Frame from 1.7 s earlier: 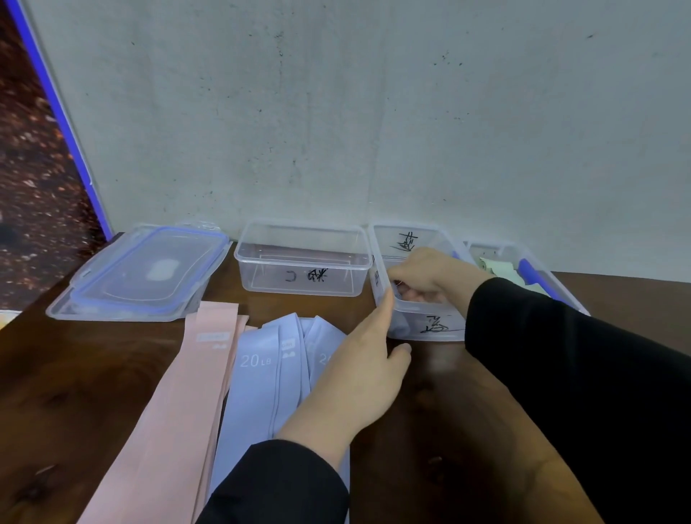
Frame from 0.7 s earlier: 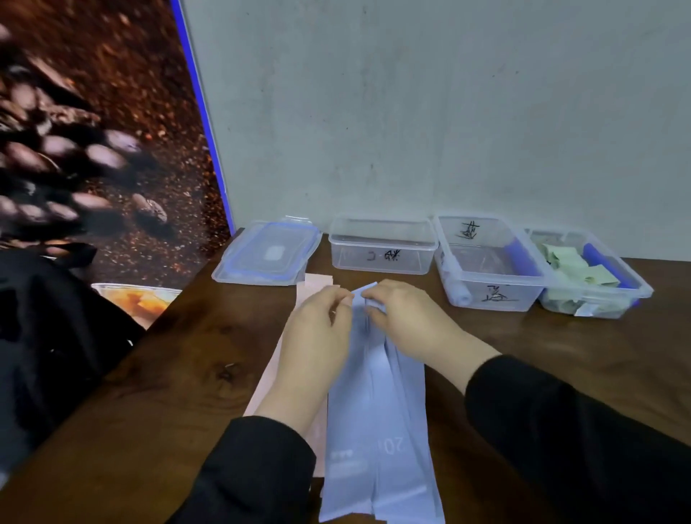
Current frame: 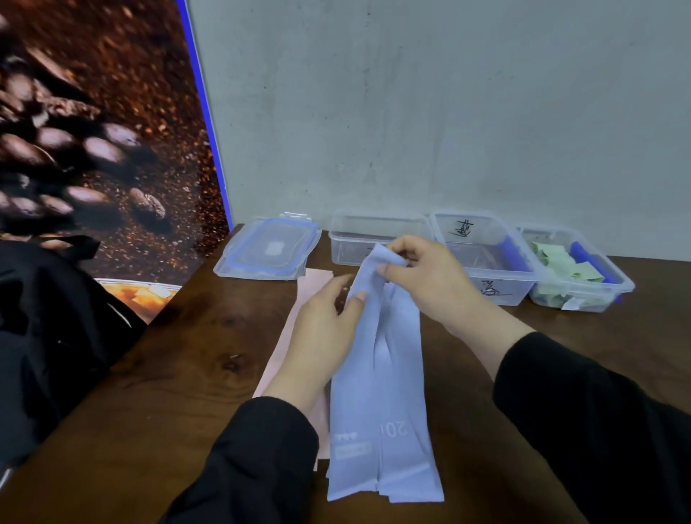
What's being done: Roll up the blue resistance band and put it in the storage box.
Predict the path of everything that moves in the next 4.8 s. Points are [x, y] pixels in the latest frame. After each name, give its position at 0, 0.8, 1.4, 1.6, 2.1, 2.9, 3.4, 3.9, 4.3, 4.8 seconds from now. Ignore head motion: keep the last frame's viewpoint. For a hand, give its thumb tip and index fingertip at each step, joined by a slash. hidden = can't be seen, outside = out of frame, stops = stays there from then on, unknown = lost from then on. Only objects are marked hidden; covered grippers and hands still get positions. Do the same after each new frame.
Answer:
blue resistance band: [357, 373] [565, 358] [551, 426] [570, 429] [569, 435] [564, 429] stops
left hand: [361, 291]/[367, 286] [562, 362]/[548, 337] [555, 443]/[554, 420] [603, 513]/[594, 518] outside outside [585, 523]/[578, 522] [576, 516]/[569, 505] [569, 504]/[569, 502] [568, 501]/[565, 497]
right hand: [384, 268]/[385, 267] [582, 254]/[581, 237] [553, 389]/[543, 359] [592, 459]/[591, 470] outside outside outside outside/[587, 514] outside/[597, 521] outside/[592, 508]

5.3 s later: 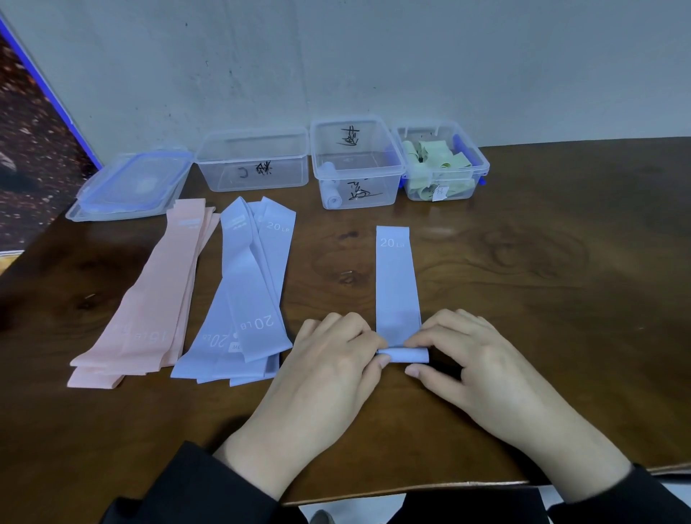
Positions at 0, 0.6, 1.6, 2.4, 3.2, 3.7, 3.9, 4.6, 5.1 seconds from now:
blue resistance band: [398, 299] [397, 304] [398, 313] [396, 322] [397, 329] [396, 331] [397, 335] [398, 343] [400, 348]
left hand: [382, 351]/[384, 352] [389, 357]/[387, 347] [389, 364]/[387, 343] [388, 364]/[387, 345] [386, 361]/[385, 340] [386, 355]/[384, 342] [389, 361]/[385, 337] stops

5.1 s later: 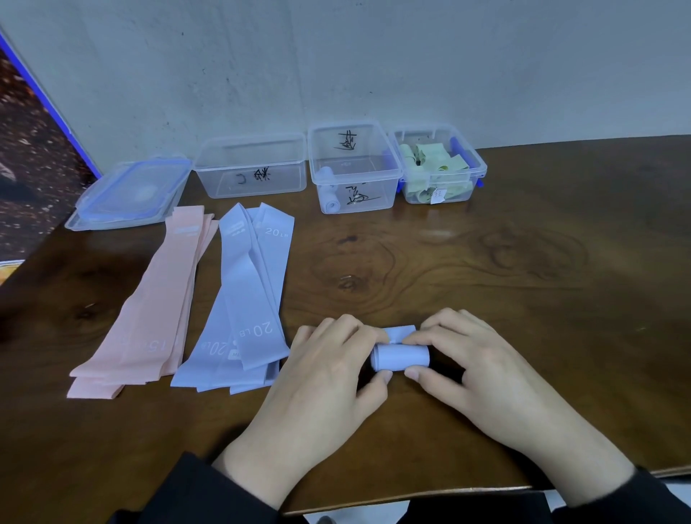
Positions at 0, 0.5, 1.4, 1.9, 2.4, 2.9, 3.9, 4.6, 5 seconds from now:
blue resistance band: [401, 353] [400, 351] [394, 326] [412, 307] [404, 300] [387, 208] [326, 152] [325, 163] [322, 162]
left hand: [389, 365]/[388, 343] [386, 366]/[389, 340] [386, 334]/[381, 315] [395, 316]/[408, 288] [398, 290]/[400, 275] [386, 189]/[379, 204] [306, 173]/[306, 157] [311, 174]/[308, 155] [313, 177]/[309, 159]
right hand: [410, 371]/[402, 347] [409, 366]/[398, 345] [392, 341]/[385, 320] [401, 325]/[399, 301] [407, 307]/[397, 287] [401, 212]/[381, 211] [332, 153]/[340, 149] [321, 148]/[327, 162] [326, 153]/[330, 165]

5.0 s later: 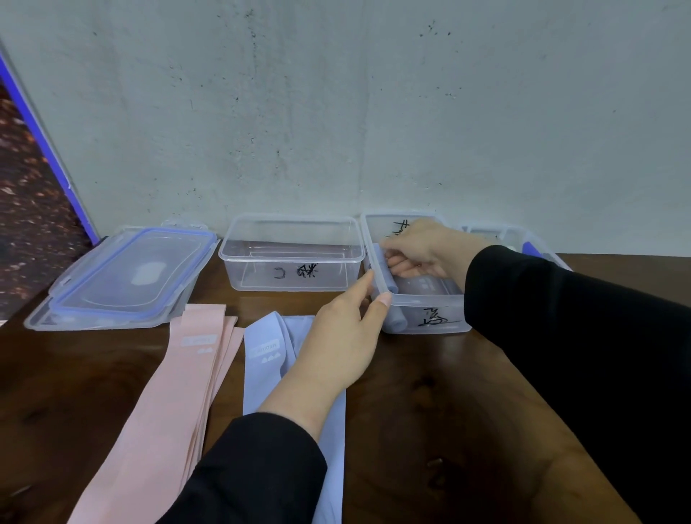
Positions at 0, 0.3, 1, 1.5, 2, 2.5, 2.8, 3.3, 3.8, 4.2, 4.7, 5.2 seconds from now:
blue resistance band: [266, 373] [266, 373] [266, 373] [315, 422] [399, 387] [486, 399] [461, 443] [461, 459] [470, 468] [465, 461] [468, 466] [464, 460]
left hand: [384, 291]/[373, 262] [384, 291]/[374, 263] [272, 226]/[301, 230] [209, 333]/[224, 312] [466, 288]/[449, 312] [581, 243]/[551, 237] [503, 500]/[480, 457] outside outside outside outside outside
right hand: [383, 247]/[385, 259] [387, 253]/[382, 261] [342, 243]/[337, 258] [281, 311]/[276, 316] [427, 399]/[396, 384] outside outside/[571, 493] outside outside outside outside outside

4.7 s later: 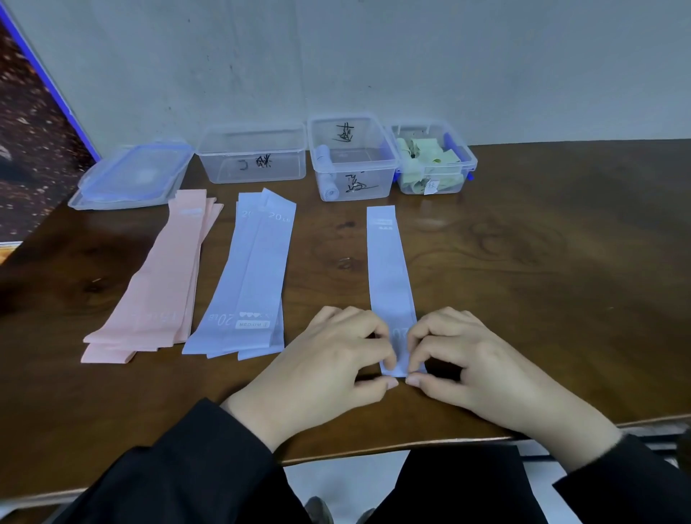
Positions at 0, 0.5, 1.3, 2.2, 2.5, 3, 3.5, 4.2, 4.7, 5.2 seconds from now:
left hand: [397, 380]/[390, 371] [390, 355]/[384, 367] [389, 351]/[384, 360] [387, 346]/[386, 348] [391, 352]/[384, 340] [385, 334]/[382, 334] [384, 330]/[382, 335] [387, 341]/[382, 331] [384, 339]/[382, 331] [385, 334]/[384, 330]
right hand: [409, 381]/[412, 377] [411, 361]/[410, 367] [404, 355]/[407, 358] [405, 347]/[401, 347] [408, 346]/[401, 341] [407, 345]/[401, 338] [408, 344]/[403, 336] [409, 342]/[401, 336] [407, 342]/[400, 332] [407, 345]/[400, 329]

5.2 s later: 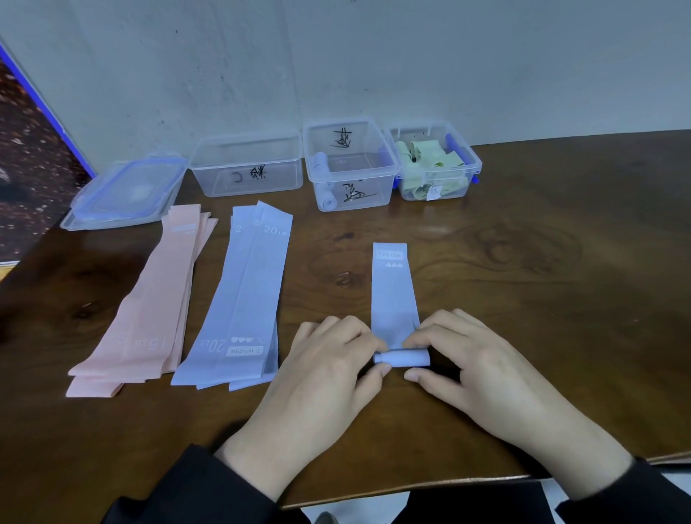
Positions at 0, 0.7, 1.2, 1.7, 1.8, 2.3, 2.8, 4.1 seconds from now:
blue resistance band: [394, 311] [395, 318] [397, 321] [394, 327] [393, 328] [394, 330] [395, 336] [397, 352]

